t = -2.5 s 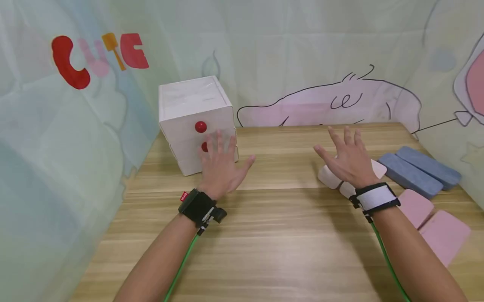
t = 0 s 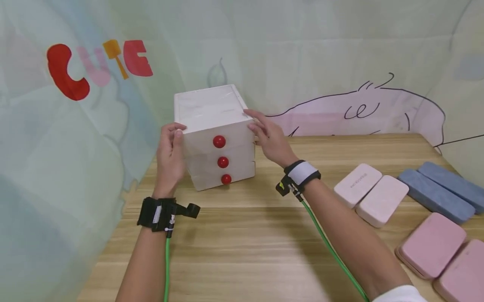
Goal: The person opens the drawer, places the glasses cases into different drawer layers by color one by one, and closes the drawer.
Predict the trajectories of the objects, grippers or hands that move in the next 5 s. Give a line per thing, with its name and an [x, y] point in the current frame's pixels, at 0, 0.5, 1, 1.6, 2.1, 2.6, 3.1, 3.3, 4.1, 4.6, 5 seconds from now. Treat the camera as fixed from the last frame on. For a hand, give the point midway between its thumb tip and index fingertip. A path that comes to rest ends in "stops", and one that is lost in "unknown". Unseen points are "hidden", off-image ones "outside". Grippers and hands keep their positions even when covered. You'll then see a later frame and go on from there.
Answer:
white three-drawer cabinet with red knobs: [216, 135] [231, 138] [242, 140] [260, 144] [272, 146] [281, 148] [287, 149] stops
left hand: [174, 129] [191, 132] [202, 134] [217, 138] [228, 140] [237, 141] stops
right hand: [237, 119] [254, 123] [267, 129] [288, 136] [301, 140] [312, 143] [317, 145] [318, 144] [310, 148] [274, 166] [275, 167]

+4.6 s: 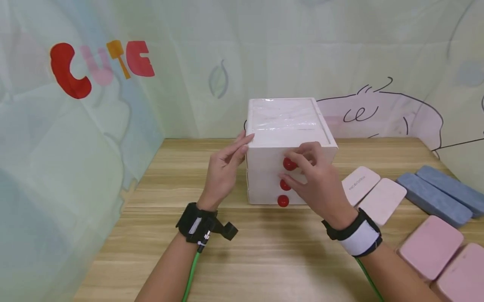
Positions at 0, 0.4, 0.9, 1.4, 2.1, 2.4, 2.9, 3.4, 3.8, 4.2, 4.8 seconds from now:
left hand: [241, 143] [241, 143] [257, 149] [286, 165] [286, 166] [287, 167] [285, 169] [286, 172] stops
right hand: [275, 167] [275, 168] [299, 148] [317, 134] [318, 138] stops

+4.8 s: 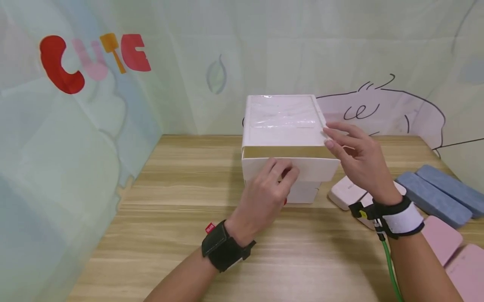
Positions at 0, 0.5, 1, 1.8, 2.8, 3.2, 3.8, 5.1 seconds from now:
white drawer with red knob: [289, 163] [289, 164] [291, 166] [287, 168] [288, 171] [288, 173] [288, 175] [289, 179]
left hand: [283, 174] [285, 178] [286, 181] [282, 185] [284, 191] [284, 194] [286, 199] [285, 209]

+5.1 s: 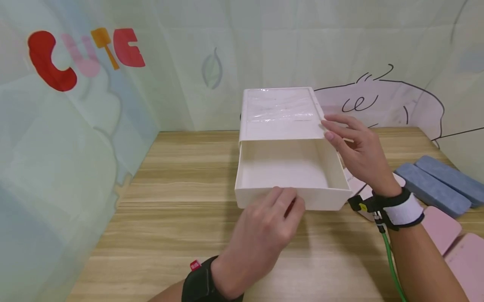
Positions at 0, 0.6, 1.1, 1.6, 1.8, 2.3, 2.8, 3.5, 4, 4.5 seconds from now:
white drawer with red knob: [289, 174] [291, 176] [291, 178] [292, 181] [291, 182] [292, 184] stops
left hand: [286, 204] [286, 209] [287, 214] [288, 220] [288, 222] [293, 226] [290, 223] [290, 225] [290, 225] [290, 229]
right hand: [314, 129] [314, 129] [314, 129] [314, 129] [314, 129] [314, 129] [324, 134] [374, 174] [368, 190] [364, 196]

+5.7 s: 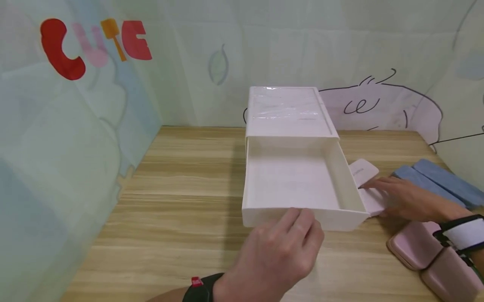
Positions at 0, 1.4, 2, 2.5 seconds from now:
white glasses case: [381, 199] [394, 174] [395, 166] [386, 160]
right hand: [360, 200] [376, 171] [374, 163] [364, 154]

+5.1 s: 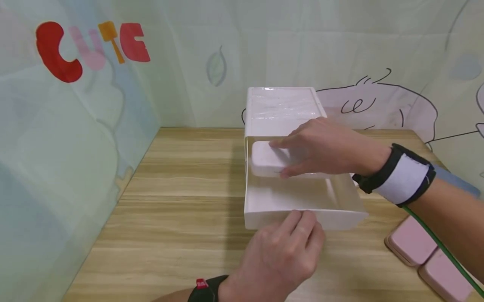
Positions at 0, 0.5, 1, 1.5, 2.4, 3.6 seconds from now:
right hand: [266, 163] [268, 168] [269, 166] [273, 169] [289, 168] [287, 160]

